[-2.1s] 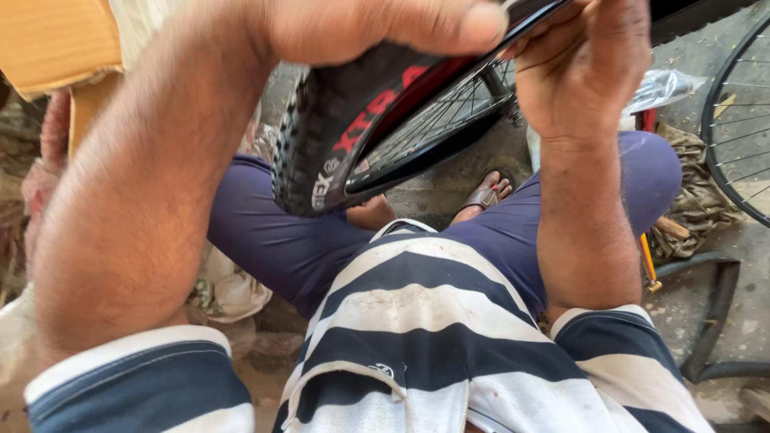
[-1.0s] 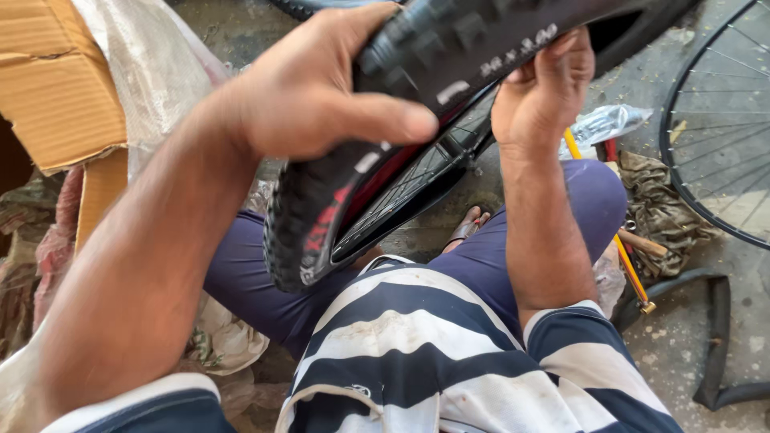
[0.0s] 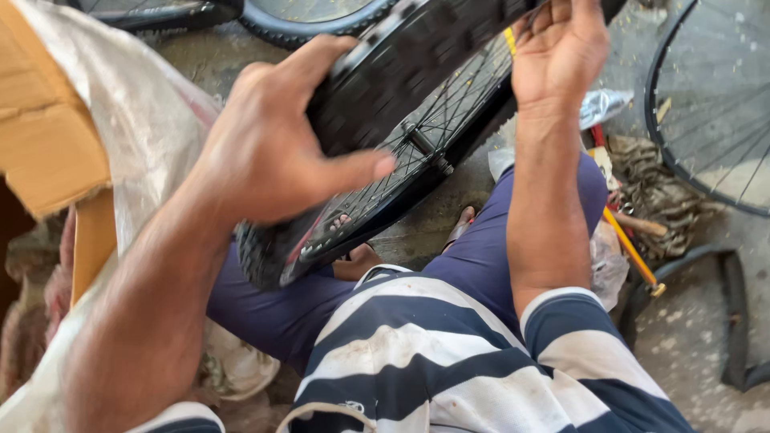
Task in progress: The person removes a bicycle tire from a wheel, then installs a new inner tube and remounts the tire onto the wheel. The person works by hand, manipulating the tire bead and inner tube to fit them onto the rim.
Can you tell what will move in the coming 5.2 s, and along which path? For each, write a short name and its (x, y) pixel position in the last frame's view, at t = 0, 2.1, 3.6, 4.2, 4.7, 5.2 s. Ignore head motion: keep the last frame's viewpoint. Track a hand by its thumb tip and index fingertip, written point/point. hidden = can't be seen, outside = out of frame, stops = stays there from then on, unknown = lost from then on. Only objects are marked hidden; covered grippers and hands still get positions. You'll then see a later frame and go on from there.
bicycle wheel with black knobby Hartex tire: (415, 132) (208, 152) (402, 94) (401, 86) (389, 86) (392, 78)
left hand: (374, 170)/(346, 64) (319, 62)/(304, 33) (304, 142)/(273, 161) (290, 108)/(249, 97) (400, 166)/(390, 148) (387, 189)/(380, 174)

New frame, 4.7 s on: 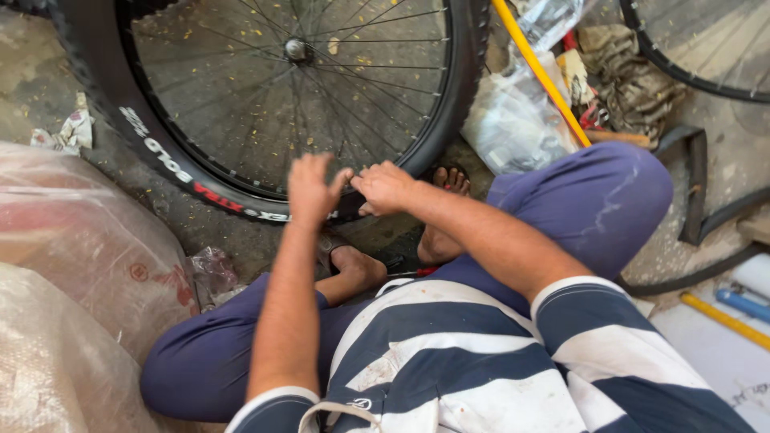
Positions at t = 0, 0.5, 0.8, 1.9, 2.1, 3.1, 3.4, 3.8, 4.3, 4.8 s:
black rubber inner tube: hidden hidden hidden hidden hidden hidden hidden hidden (371, 179) (372, 154)
white plastic inner tube wrapper: hidden hidden hidden (548, 60) (566, 45) outside (454, 104) (403, 148) (311, 414) hidden
left hand: (355, 165)/(334, 145) (354, 203)/(337, 186) (364, 228)/(349, 212) (372, 221)/(358, 206) (368, 222)/(354, 207) (394, 208)/(381, 177) (390, 218)/(369, 205) (423, 240)/(389, 252) outside/(168, 418) (301, 366)/(299, 382)
right hand: (359, 216)/(351, 179) (523, 37)/(525, 22) (482, 83)/(503, 66) (549, 71)/(578, 53) (564, 50)/(597, 38) outside (534, 44)/(495, 15) (453, 79)/(394, 73) (367, 136)/(376, 99) (390, 94)/(383, 77)

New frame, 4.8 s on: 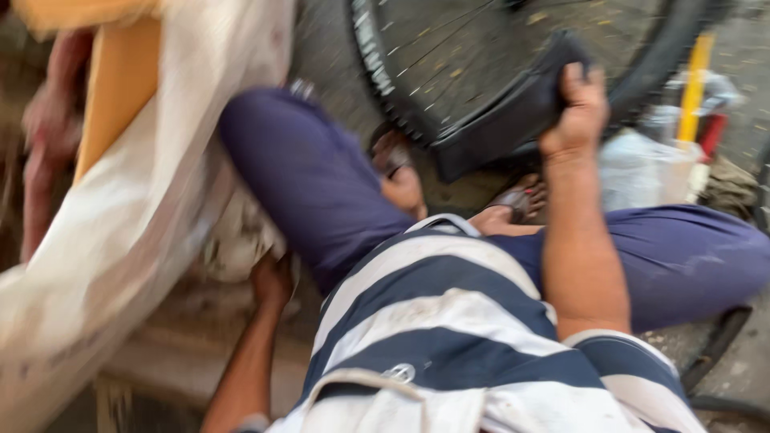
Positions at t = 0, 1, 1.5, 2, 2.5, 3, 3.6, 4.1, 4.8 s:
black rubber inner tube: (511, 111) (495, 95) (492, 110) (623, 107) (604, 96) (701, 84) (515, 75) (571, 87) (523, 93)
left hand: (293, 245)/(276, 258) (491, 124)/(483, 65) (446, 59)/(448, 35) (449, 44)/(456, 22) (521, 177)/(529, 166) (503, 229)/(503, 220) (265, 278)/(257, 274) (278, 242)/(265, 233) (470, 100)/(467, 122)
right hand: (576, 68)/(577, 54) (539, 148)/(540, 29) (484, 179)/(467, 132) (616, 201)/(553, 122) (608, 116)/(562, 70) (673, 83)/(668, 57) (542, 78)/(580, 43) (645, 69)/(628, 42) (621, 82)/(596, 53)

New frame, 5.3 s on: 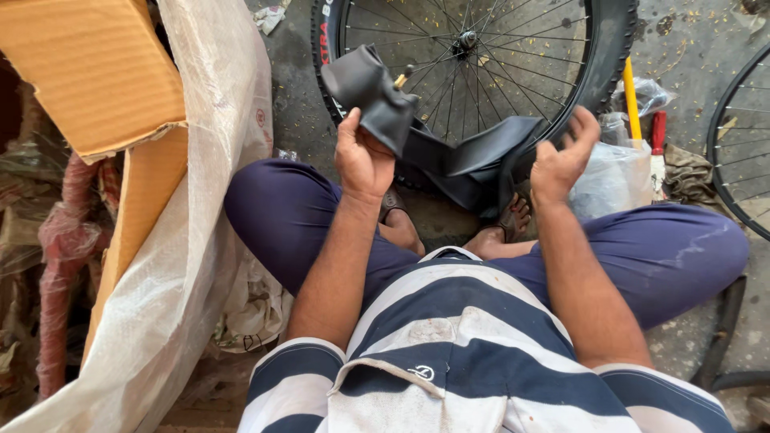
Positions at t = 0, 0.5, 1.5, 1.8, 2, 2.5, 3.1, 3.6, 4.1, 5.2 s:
black rubber inner tube: (421, 138) (428, 143) (437, 139) (437, 138) stops
left hand: (353, 116)/(365, 101) (419, 134)/(432, 131) (451, 150)/(447, 139) (454, 153)/(451, 141) stops
right hand: (547, 134)/(580, 103) (458, 136)/(461, 147) (460, 159)/(459, 157) (462, 166)/(462, 161) (462, 167)/(466, 160) (462, 163)/(461, 160) (463, 166)/(467, 154) (463, 168)/(466, 155) (466, 165)/(463, 157) (473, 158)/(469, 173)

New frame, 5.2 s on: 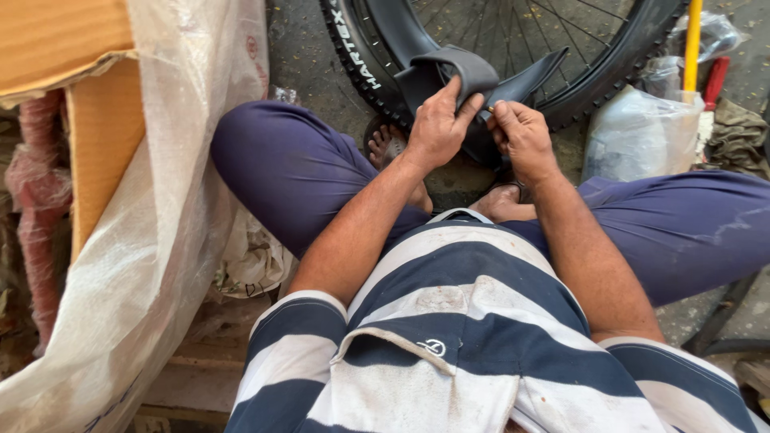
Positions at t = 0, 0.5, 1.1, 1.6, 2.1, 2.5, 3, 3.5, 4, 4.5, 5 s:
right hand: (496, 103)/(490, 121) (493, 111)/(498, 106) (493, 110)/(498, 104) (496, 103)/(490, 108) (491, 117)/(500, 101) (491, 108)/(489, 101) (492, 109)/(488, 109) (491, 108)/(493, 107) stops

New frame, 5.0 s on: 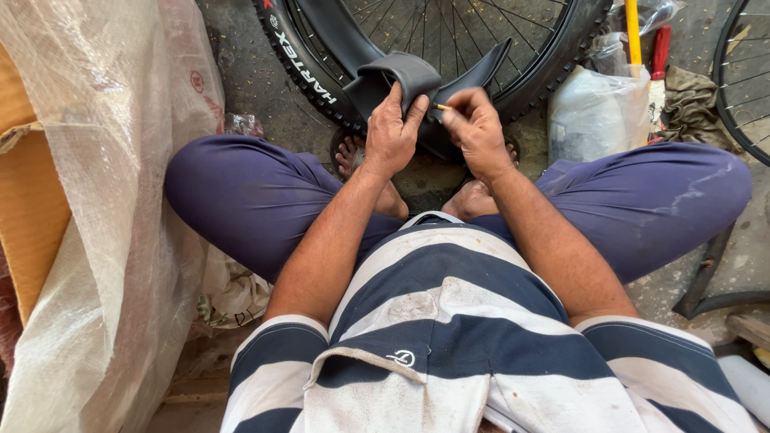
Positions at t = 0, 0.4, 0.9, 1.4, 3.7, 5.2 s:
black rubber inner tube: (409, 77) (408, 76) (409, 74) (408, 72) outside (485, 32)
left hand: (425, 96)/(421, 82) (425, 97)/(420, 86) (423, 97)/(418, 84) (423, 95)/(416, 84) outside (376, 3)/outside
right hand: (448, 110)/(451, 104) (453, 105)/(448, 112) (448, 112)/(454, 102) (444, 109)/(449, 104) outside (534, 24)/outside

